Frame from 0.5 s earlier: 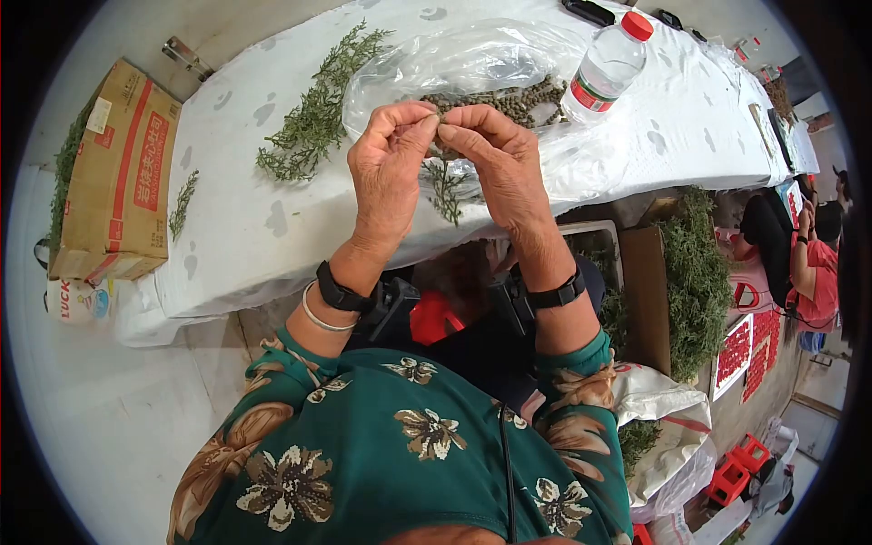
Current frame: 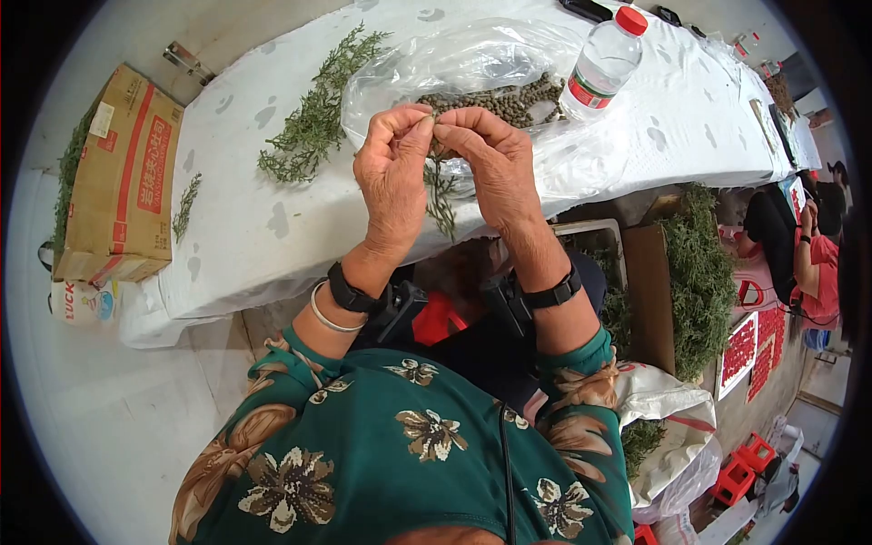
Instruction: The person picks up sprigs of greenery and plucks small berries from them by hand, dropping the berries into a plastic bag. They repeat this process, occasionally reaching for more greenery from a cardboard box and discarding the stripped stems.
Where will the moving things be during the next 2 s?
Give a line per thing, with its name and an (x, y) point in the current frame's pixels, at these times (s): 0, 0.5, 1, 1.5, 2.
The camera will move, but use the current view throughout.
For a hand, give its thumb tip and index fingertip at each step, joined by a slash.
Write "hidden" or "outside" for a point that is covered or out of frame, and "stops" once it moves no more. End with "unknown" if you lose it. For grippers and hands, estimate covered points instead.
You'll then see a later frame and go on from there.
green cypress sprig: (439, 180) (486, 152) (532, 175) (560, 185) (557, 180)
left hand: (425, 123)/(424, 121) (398, 115)/(401, 109) (432, 143)/(429, 125) (468, 192)/(470, 171) (483, 141)/(496, 134)
right hand: (446, 129)/(439, 125) (502, 107)/(492, 109) (538, 110)/(529, 108) (573, 123)/(562, 117) (571, 124)/(560, 118)

